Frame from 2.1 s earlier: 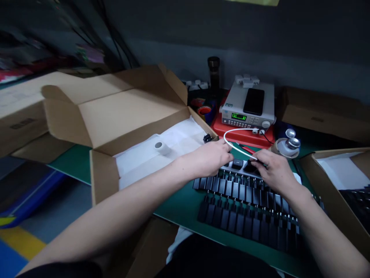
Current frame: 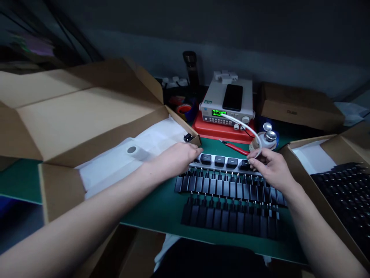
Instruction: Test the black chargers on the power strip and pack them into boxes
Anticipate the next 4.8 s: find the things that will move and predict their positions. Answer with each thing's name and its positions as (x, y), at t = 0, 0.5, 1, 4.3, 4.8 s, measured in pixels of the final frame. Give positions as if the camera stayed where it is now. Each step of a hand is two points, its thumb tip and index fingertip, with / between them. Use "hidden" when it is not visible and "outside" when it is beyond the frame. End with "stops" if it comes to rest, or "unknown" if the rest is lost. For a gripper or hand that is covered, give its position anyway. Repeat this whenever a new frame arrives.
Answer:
white test cable: (246, 127) (238, 127) (239, 128) hidden (259, 124)
pair of black chargers: (226, 161) (226, 161) (234, 165) (166, 116) (167, 116)
left hand: (185, 160)/(201, 156) (216, 164)/(221, 155) (230, 172)/(236, 158) (170, 124)/(165, 123) (171, 179)/(176, 164)

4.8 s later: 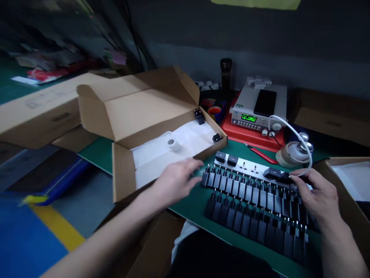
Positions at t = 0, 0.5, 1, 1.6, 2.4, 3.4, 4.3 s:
white test cable: (295, 133) (294, 131) (293, 135) (291, 137) (282, 140) (284, 141) (234, 109)
pair of black chargers: (280, 175) (280, 175) (280, 175) (280, 175) (280, 175) (288, 180) (211, 170)
pair of black chargers: (213, 209) (213, 209) (212, 210) (243, 176) (255, 167) (248, 165) hidden
left hand: (201, 173)/(205, 160) (209, 189)/(211, 170) (216, 219)/(217, 204) (238, 182)/(246, 176) (241, 165)/(250, 166) (278, 185)/(283, 178) (211, 178)/(218, 153)
right hand: (293, 177)/(291, 175) (293, 176)/(292, 177) (295, 177)/(294, 179) (296, 178)/(295, 180) (295, 176)/(294, 179) (297, 178)/(293, 178) (219, 151)/(220, 153)

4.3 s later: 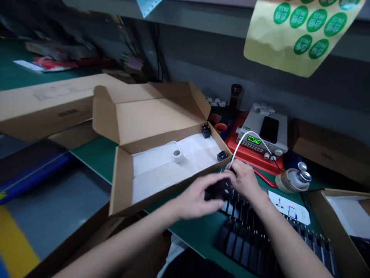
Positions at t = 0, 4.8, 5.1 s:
white test cable: (245, 134) hidden (238, 145)
pair of black chargers: (219, 190) hidden (220, 151)
pair of black chargers: hidden (290, 204) (282, 200)
right hand: (227, 171)/(227, 174) (284, 204)/(278, 197) (280, 205)/(275, 196)

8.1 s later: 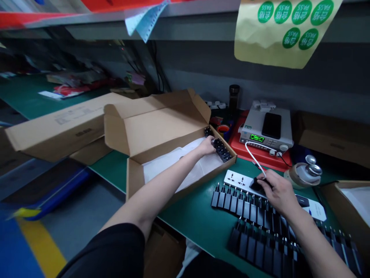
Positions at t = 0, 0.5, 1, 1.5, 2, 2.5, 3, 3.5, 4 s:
white test cable: (251, 154) (276, 149) (252, 155) (269, 152) (267, 152) (268, 151) (316, 135) (280, 155) (282, 153)
pair of black chargers: (218, 199) (218, 199) (217, 198) (216, 203) (243, 182) (239, 179) stops
left hand: (216, 153)/(216, 141) (210, 160)/(217, 147) (220, 207)/(223, 193) (216, 206)/(218, 194) (235, 184)/(245, 183) (232, 177)/(240, 179) (221, 179)/(241, 167) (241, 188)/(254, 168) (254, 189)/(259, 184)
right hand: (260, 180)/(258, 182) (277, 178)/(274, 178) (276, 189)/(273, 190) (271, 187)/(276, 191) (269, 187)/(273, 191) (271, 188)/(274, 193) (296, 190)/(295, 189) (289, 193)/(289, 196) (290, 193)/(289, 196)

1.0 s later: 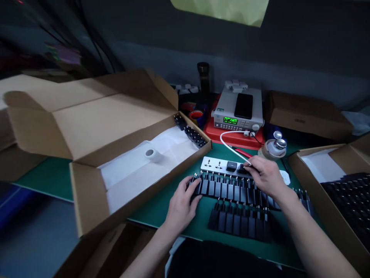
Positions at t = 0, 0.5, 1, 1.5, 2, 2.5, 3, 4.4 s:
white test cable: (223, 137) (240, 132) (239, 132) (239, 131) (280, 109) (250, 133) (252, 132) (269, 133)
pair of black chargers: (238, 168) (238, 168) (238, 168) (238, 168) (238, 168) (238, 168) (238, 167) (182, 131)
pair of black chargers: (194, 186) (192, 191) (215, 166) (212, 163) (216, 163) (211, 162) stops
left hand: (198, 193)/(200, 179) (193, 194)/(194, 182) (209, 169)/(219, 166) (206, 163)/(215, 163) (195, 166)/(216, 152) (217, 171)/(227, 150) (229, 170)/(234, 164) (189, 141)/(188, 124)
right hand: (248, 166)/(245, 168) (244, 165)/(248, 168) (242, 166)/(246, 169) (244, 166)/(246, 170) (264, 164)/(264, 163) (259, 167)/(259, 170) (259, 167)/(259, 170) (273, 170)/(272, 170)

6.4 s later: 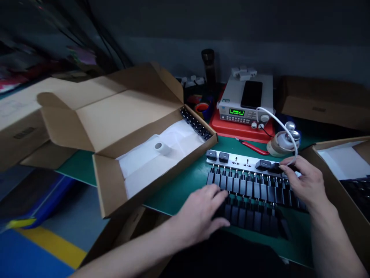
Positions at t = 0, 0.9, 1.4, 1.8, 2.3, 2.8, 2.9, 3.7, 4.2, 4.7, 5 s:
white test cable: (282, 125) (280, 124) (279, 122) (279, 126) (278, 127) (276, 126) (279, 124) (214, 111) (213, 105) (213, 105) (217, 107)
pair of black chargers: (270, 166) (270, 166) (270, 166) (270, 166) (270, 166) (278, 172) (279, 173) (186, 173) (197, 139) (198, 139) hidden
pair of black chargers: (220, 210) (240, 162) (249, 163) (243, 162) stops
left hand: (227, 218)/(228, 194) (233, 168)/(244, 165) (244, 164)/(252, 164) (228, 160)/(238, 161) (239, 164)/(251, 153) (269, 175)/(274, 167) (275, 178)/(277, 164) (194, 180)/(199, 152) (204, 142)/(200, 143) (196, 131)/(195, 134) (214, 152)/(217, 144)
right hand: (282, 166)/(282, 166) (283, 165)/(282, 167) (281, 165)/(282, 166) (282, 166)/(283, 167) (283, 166)/(283, 168) (285, 167)/(282, 166) (285, 166)/(283, 165) (207, 151)/(209, 152) (252, 171)/(250, 161) (276, 238)/(280, 212) (273, 235)/(277, 218)

